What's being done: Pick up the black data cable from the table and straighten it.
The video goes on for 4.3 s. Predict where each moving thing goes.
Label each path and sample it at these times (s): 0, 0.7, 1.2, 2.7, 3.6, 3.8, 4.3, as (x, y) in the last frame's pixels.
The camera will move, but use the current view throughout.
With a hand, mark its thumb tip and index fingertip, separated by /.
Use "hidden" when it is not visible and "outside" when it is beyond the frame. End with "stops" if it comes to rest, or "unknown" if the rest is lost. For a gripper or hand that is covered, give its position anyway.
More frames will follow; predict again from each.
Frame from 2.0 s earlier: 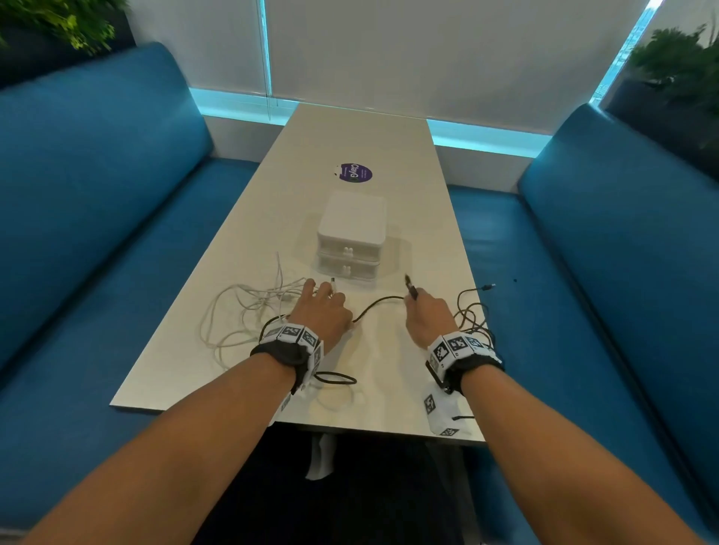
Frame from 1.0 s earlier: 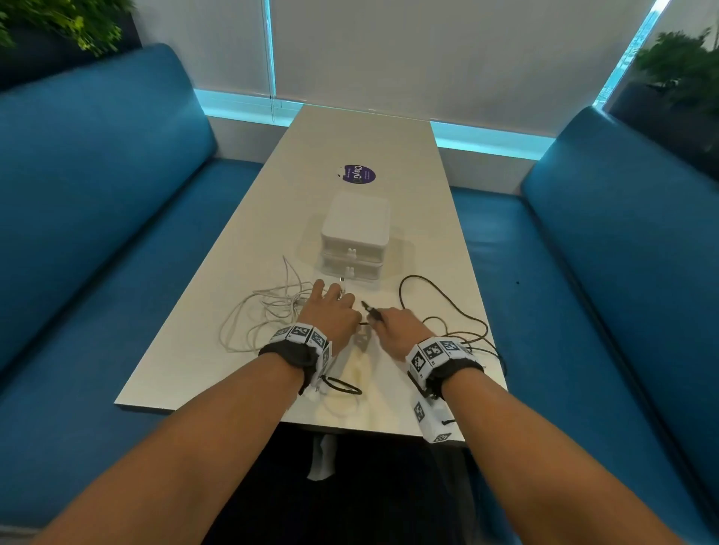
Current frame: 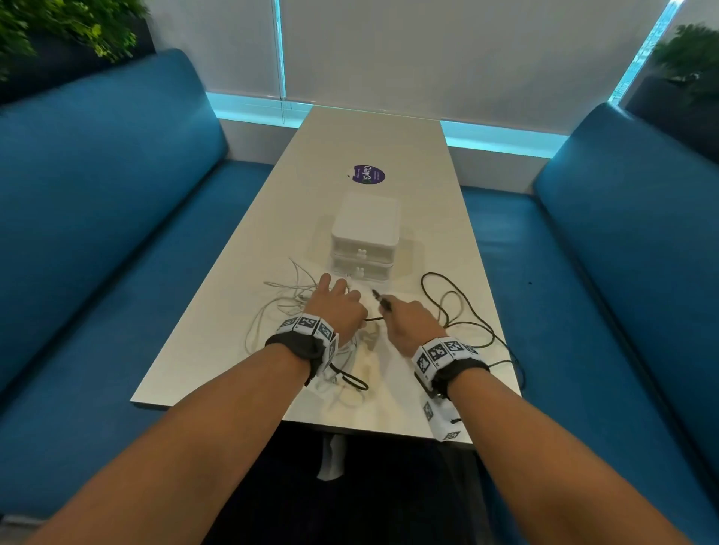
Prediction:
tangled white data cable: (290, 308) (314, 317) (320, 319) (291, 304) (289, 297) stops
left hand: (361, 319)/(355, 319) (354, 325)/(356, 295) (336, 316)/(362, 297) (362, 319)/(355, 324) (340, 321)/(349, 296) (339, 325)/(354, 288) (346, 320)/(353, 315)
right hand: (383, 308)/(382, 310) (399, 316)/(401, 330) (424, 311)/(430, 323) (403, 328)/(402, 337) (423, 320)/(427, 326) (422, 316)/(424, 321) (435, 316)/(438, 320)

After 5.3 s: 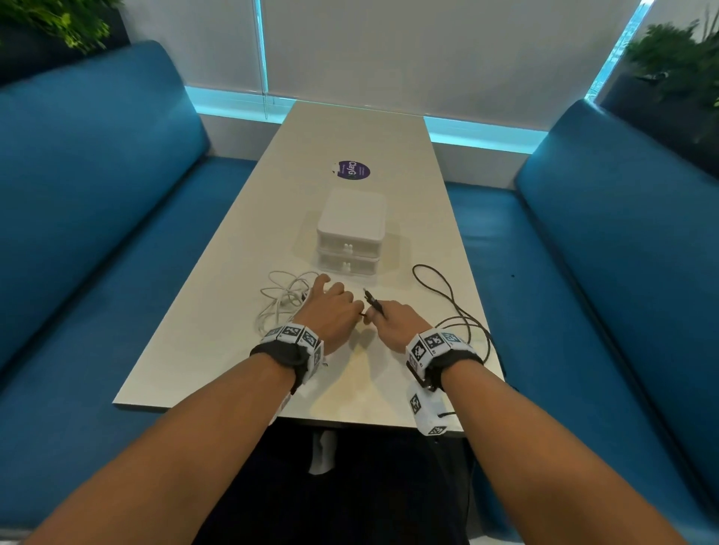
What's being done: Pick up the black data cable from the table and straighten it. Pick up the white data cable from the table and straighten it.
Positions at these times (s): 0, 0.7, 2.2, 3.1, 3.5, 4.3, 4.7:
black data cable: (455, 306) (449, 298) (448, 294) (448, 299) (465, 291) (462, 306) (463, 308)
tangled white data cable: (288, 300) (300, 311) (265, 298) (266, 293) (268, 294) (278, 301) (277, 302)
left hand: (351, 315)/(351, 316) (361, 310)/(348, 305) (316, 309)/(317, 310) (306, 347)/(313, 339) (338, 316)/(336, 318) (363, 307)/(364, 314) (363, 315)/(361, 315)
right hand: (372, 311)/(369, 325) (394, 301)/(399, 311) (451, 317)/(448, 322) (400, 309)/(392, 304) (437, 322)/(436, 326) (376, 294)/(372, 314) (371, 304)/(367, 320)

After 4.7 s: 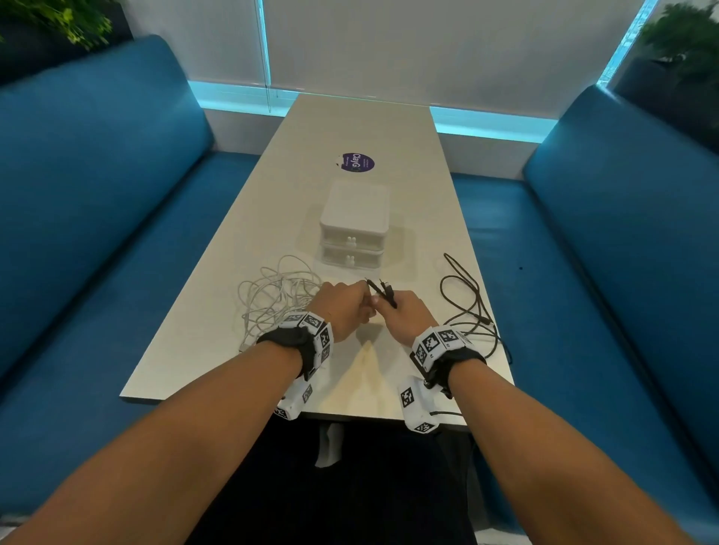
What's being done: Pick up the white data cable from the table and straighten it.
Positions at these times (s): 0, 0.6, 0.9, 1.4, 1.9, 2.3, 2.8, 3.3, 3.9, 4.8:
tangled white data cable: (280, 296) (279, 297) (275, 295) (279, 297) (283, 295) (283, 296) (293, 312) (295, 310) (312, 321) (329, 322)
left hand: (366, 308)/(365, 308) (364, 313)/(354, 326) (351, 309)/(343, 311) (357, 317)/(351, 327) (355, 313)/(355, 317) (356, 311)/(355, 315) (348, 310)/(349, 309) (350, 313)/(358, 311) (339, 309)/(349, 307) (334, 312)/(345, 305)
right hand: (375, 297)/(371, 313) (378, 293)/(377, 308) (414, 297)/(417, 308) (364, 298)/(369, 322) (420, 288)/(423, 299) (382, 307)/(376, 321) (424, 308)/(429, 317) (379, 306)/(374, 319) (421, 294)/(424, 300) (414, 292)/(416, 299)

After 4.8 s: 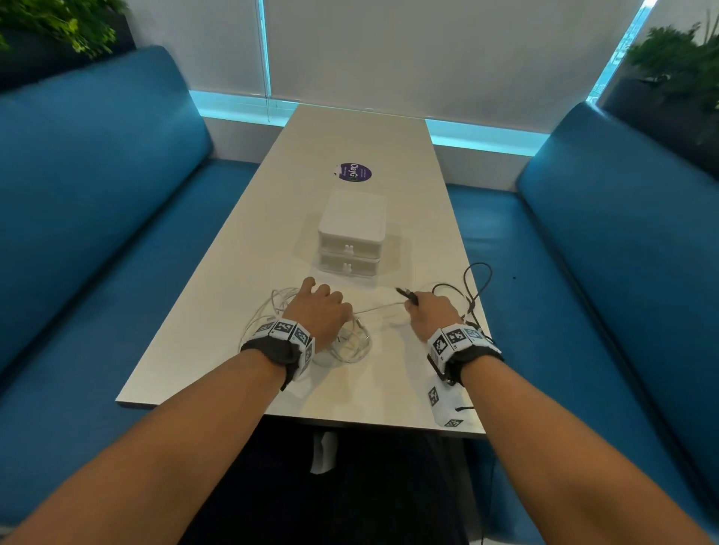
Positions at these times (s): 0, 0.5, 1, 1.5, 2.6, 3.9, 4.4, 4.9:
tangled white data cable: (326, 328) (325, 328) (338, 332) (351, 319) (354, 323) (352, 333) (347, 328) (340, 327)
left hand: (331, 318)/(342, 312) (345, 318)/(352, 314) (344, 314)/(341, 312) (335, 311)/(338, 290) (341, 310)/(336, 291) (357, 312)/(354, 308) (359, 300)/(342, 292) (330, 284)/(312, 299)
right hand: (409, 300)/(411, 307) (372, 313)/(372, 319) (387, 315)/(389, 328) (408, 307)/(404, 321) (401, 308)/(397, 320) (391, 307)/(390, 321) (409, 298)/(404, 311) (406, 302)/(403, 314)

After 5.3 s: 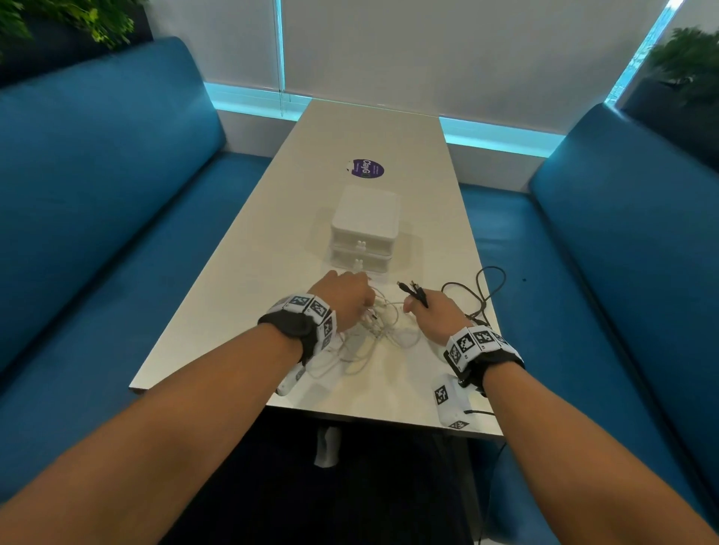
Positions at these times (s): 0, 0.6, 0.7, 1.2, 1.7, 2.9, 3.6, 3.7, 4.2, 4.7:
tangled white data cable: (362, 328) (336, 324) (342, 327) (303, 308) (292, 308) (294, 311) (295, 313) (292, 314) (290, 308) (287, 308)
left hand: (363, 306)/(372, 303) (339, 299)/(356, 286) (364, 316)/(384, 294) (364, 313)/(361, 314) (356, 307)/(353, 308) (380, 307)/(376, 307) (349, 306)/(351, 307) (355, 305)/(351, 308) (367, 306)/(373, 311) (361, 300)/(358, 308)
right hand: (409, 301)/(405, 313) (420, 309)/(415, 320) (421, 311)/(415, 320) (433, 301)/(435, 312) (421, 301)/(411, 309) (392, 301)/(386, 312) (444, 312)/(446, 321) (445, 306)/(450, 317) (388, 313)/(379, 319) (445, 316)/(442, 319)

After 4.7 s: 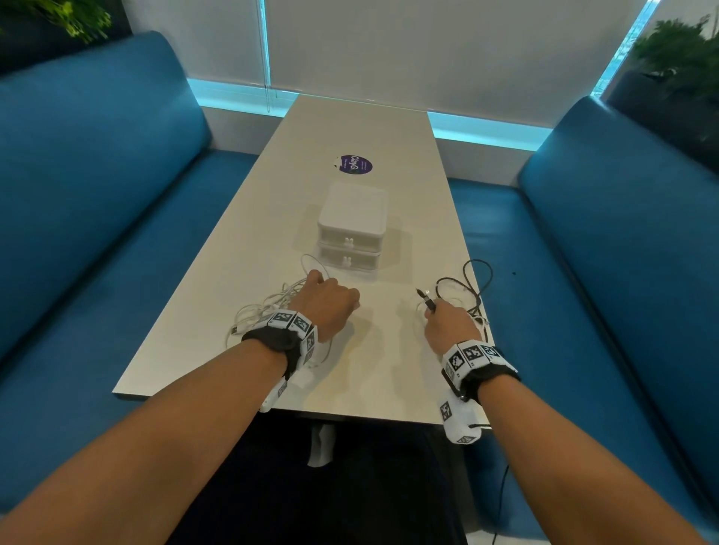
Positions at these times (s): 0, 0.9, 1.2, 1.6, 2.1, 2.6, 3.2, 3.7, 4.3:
left hand: (349, 298)/(346, 305) (340, 334)/(321, 321) (344, 318)/(333, 313) (366, 291)/(365, 302) (352, 328)/(352, 325) (358, 319)/(347, 326) (366, 325)/(346, 324) (369, 326)/(353, 322) (353, 314)/(360, 322)
right hand: (434, 311)/(432, 315) (392, 317)/(383, 324) (390, 315)/(383, 326) (372, 292)/(369, 308) (381, 293)/(375, 304) (395, 303)/(395, 313) (413, 300)/(408, 314) (376, 305)/(377, 320) (389, 313)/(385, 318)

